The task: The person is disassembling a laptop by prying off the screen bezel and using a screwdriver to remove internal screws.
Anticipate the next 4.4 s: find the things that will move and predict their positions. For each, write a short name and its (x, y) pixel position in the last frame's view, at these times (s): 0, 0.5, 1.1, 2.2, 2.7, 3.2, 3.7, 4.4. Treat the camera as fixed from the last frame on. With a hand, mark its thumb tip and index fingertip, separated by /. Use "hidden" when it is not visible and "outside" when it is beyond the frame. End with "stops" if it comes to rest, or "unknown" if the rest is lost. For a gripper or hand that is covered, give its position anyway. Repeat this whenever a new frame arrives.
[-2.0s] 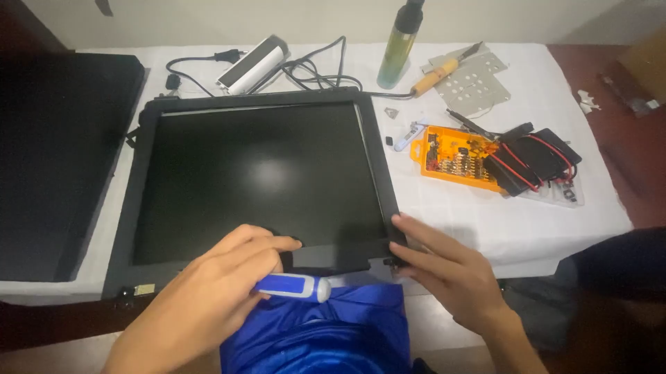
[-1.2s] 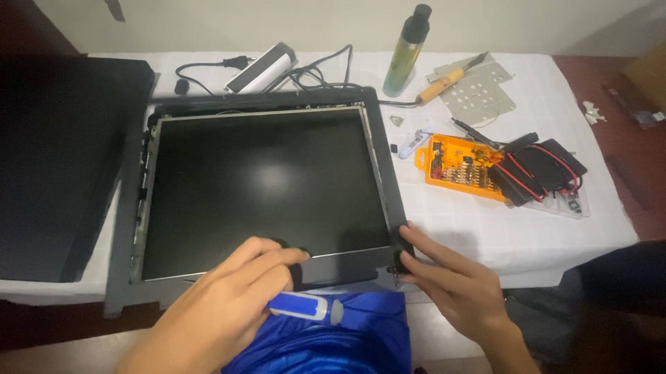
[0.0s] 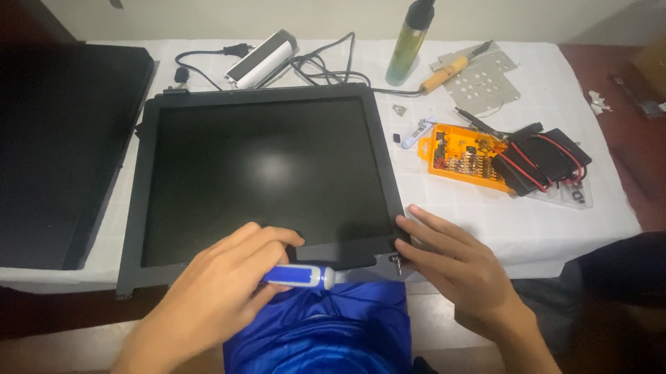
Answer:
blue and grey screwdriver: (283, 274) (242, 272) (291, 321) (260, 333) (214, 332) (213, 342) (93, 272) (113, 278)
black Dell screen bezel: (264, 178) (262, 177) (252, 178) (249, 178) (247, 177) (243, 179) (247, 181) (250, 189)
left hand: (293, 289)/(286, 274) (257, 296)/(243, 288) (291, 282)/(280, 299) (251, 300)/(246, 308) (205, 300)/(200, 317) (219, 299)/(201, 313) (140, 274)/(107, 301) (162, 285)/(121, 311)
right hand: (409, 259)/(397, 246) (409, 254)/(394, 244) (344, 265)/(319, 255) (329, 264)/(309, 256) (256, 282)/(235, 269) (264, 275)/(240, 270) (200, 295)/(171, 282) (187, 313)/(166, 304)

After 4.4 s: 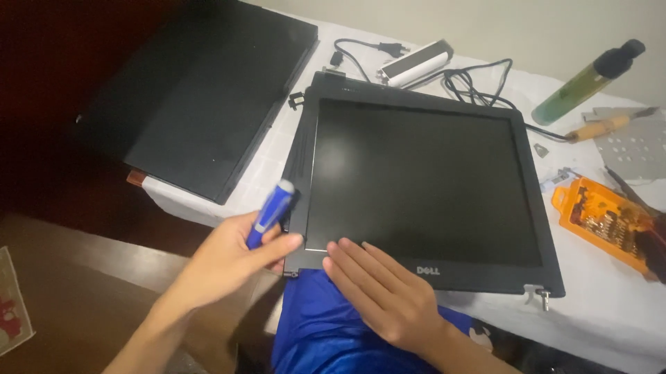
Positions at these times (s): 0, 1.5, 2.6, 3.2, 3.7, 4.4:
blue and grey screwdriver: (265, 221) (266, 250) (254, 239) (261, 235) (231, 218) (250, 125)
laptop display panel: (418, 181) (420, 179) (429, 199) (430, 214) (399, 217) (407, 219)
black Dell screen bezel: (418, 183) (424, 182) (432, 201) (432, 217) (400, 219) (408, 216)
left hand: (300, 242)/(263, 251) (339, 263)/(297, 249) (298, 253)/(269, 248) (306, 253)/(278, 255) (276, 239)/(247, 246) (290, 151)/(266, 145)
right hand: (339, 277)/(324, 263) (383, 265)/(359, 293) (448, 290)/(436, 298) (364, 300)/(365, 361) outside/(399, 366) (331, 112)/(330, 114)

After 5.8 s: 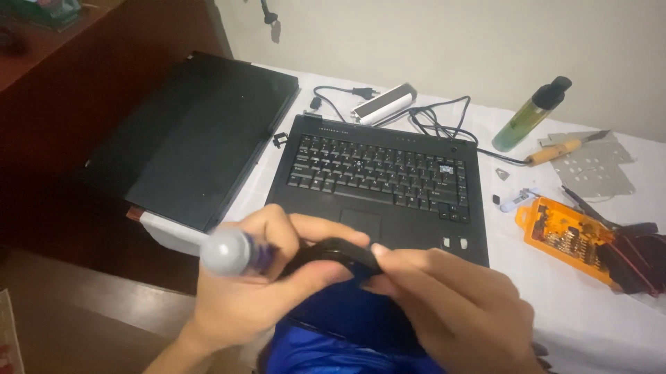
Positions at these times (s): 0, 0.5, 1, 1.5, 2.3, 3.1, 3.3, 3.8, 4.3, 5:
blue and grey screwdriver: (248, 256) (277, 247) (219, 233) (282, 303) (330, 303) (330, 300) (335, 325) (326, 347) (338, 322) (360, 339)
laptop display panel: (359, 312) (362, 308) (356, 312) (351, 317) (352, 333) (377, 327) (391, 330) (384, 327) stops
black Dell screen bezel: (352, 272) (367, 271) (352, 285) (352, 298) (352, 309) (370, 296) (371, 301) (372, 304) (374, 301) (384, 295)
left hand: (341, 266)/(277, 271) (353, 259)/(303, 264) (291, 255)/(251, 253) (313, 296)/(282, 297) (330, 301)/(333, 298) (344, 294)/(323, 299) (357, 305)/(329, 307) (367, 307)/(334, 311) (375, 304)/(340, 308) (377, 290)/(350, 308)
right hand: (381, 276)/(386, 270) (394, 290)/(392, 264) (402, 318)/(396, 287) (385, 327)/(382, 299) (376, 319)/(372, 321) (388, 288)/(373, 290) (374, 291)/(368, 305) (374, 292)/(357, 296) (377, 293)/(366, 302) (401, 321)/(387, 275)

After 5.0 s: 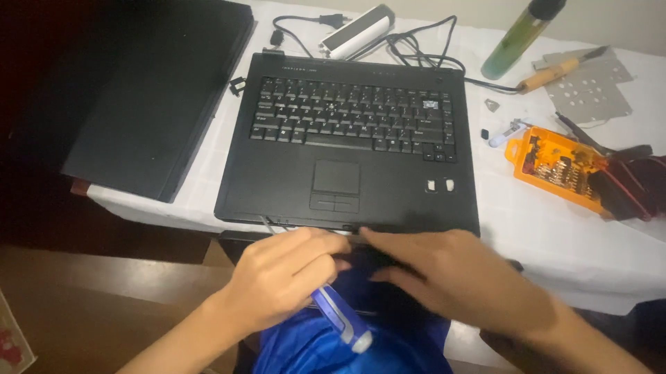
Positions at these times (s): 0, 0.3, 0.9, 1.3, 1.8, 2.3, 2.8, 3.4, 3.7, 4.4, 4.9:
blue and grey screwdriver: (332, 308) (327, 292) (334, 280) (368, 290) (353, 249) (325, 238) (358, 268) (236, 180) (215, 176) (307, 142) (278, 186)
laptop display panel: (362, 286) (361, 275) (371, 282) (387, 289) (372, 288) (370, 285) (381, 294) (355, 273) (346, 272) (360, 285) (373, 265)
black Dell screen bezel: (359, 255) (361, 244) (368, 254) (388, 268) (388, 263) (373, 257) (385, 258) (355, 273) (346, 272) (360, 285) (373, 265)
left hand: (347, 253)/(320, 275) (338, 241)/(308, 269) (356, 256)/(330, 265) (374, 263)/(356, 279) (383, 264)/(354, 262) (360, 262)/(340, 255) (381, 268)/(365, 273) (322, 212)/(265, 217) (299, 209)/(246, 214) (408, 199)/(337, 189) (318, 217)/(300, 204)
right hand: (382, 278)/(364, 232) (423, 269)/(417, 232) (422, 268)/(417, 244) (420, 278)/(419, 268) (439, 287)/(428, 254) (440, 270)/(433, 251) (449, 276)/(429, 251) (455, 306)/(445, 303) (448, 327)/(431, 299) (452, 324)/(451, 298) (492, 258)/(491, 244)

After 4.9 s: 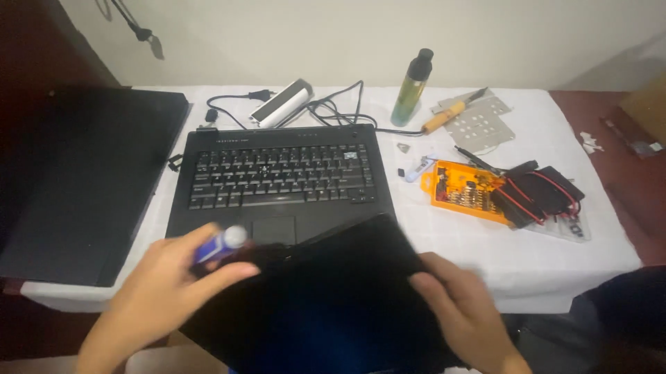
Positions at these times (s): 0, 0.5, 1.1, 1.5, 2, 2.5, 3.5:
blue and grey screwdriver: (213, 248) (224, 157) (230, 127) (199, 131) (230, 162) (220, 165) hidden
laptop display panel: (321, 306) (287, 263) (286, 212) (269, 218) (281, 208) stops
black Dell screen bezel: (321, 306) (287, 263) (286, 212) (269, 218) (281, 208) stops
left hand: (254, 270)/(238, 261) (241, 170)/(211, 164) (247, 140)/(221, 145) (220, 142)/(217, 136) (251, 165)/(236, 148) (239, 176)/(232, 159) (198, 163)/(202, 169)
right hand: (420, 279)/(421, 266) (405, 202)/(386, 199) (388, 190)/(393, 168) (511, 145)/(502, 143) (472, 162)/(468, 176) (469, 160)/(462, 177) (466, 158)/(451, 184)

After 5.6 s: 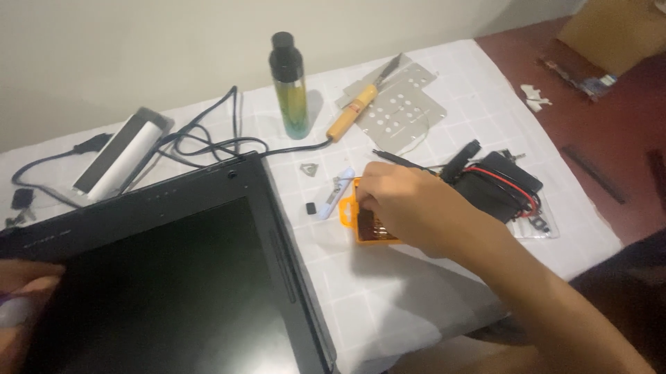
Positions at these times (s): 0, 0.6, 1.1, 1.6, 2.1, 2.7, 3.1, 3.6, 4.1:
blue and grey screwdriver: (12, 313) (181, 295) (194, 267) (194, 267) (129, 219) (129, 106) (181, 107) (213, 127) (229, 126)
tiny screw: hidden (330, 179) (226, 187) (224, 191) (233, 189) (227, 188) hidden hidden hidden
left hand: (56, 278)/(63, 277) (185, 299)/(191, 238) (202, 261)/(205, 221) (205, 259)/(206, 221) (182, 208)/(168, 183) (149, 98)/(188, 133) (209, 119)/(218, 131) (228, 173)/(217, 150) (209, 172)/(229, 176)
right hand: (383, 205)/(386, 227) (330, 176)/(332, 185) (226, 180)/(231, 185) (233, 184)/(230, 192) (252, 187)/(238, 193) (246, 179)/(226, 182) (230, 191)/(224, 184) (226, 188)/(231, 185) (226, 193)/(230, 187)

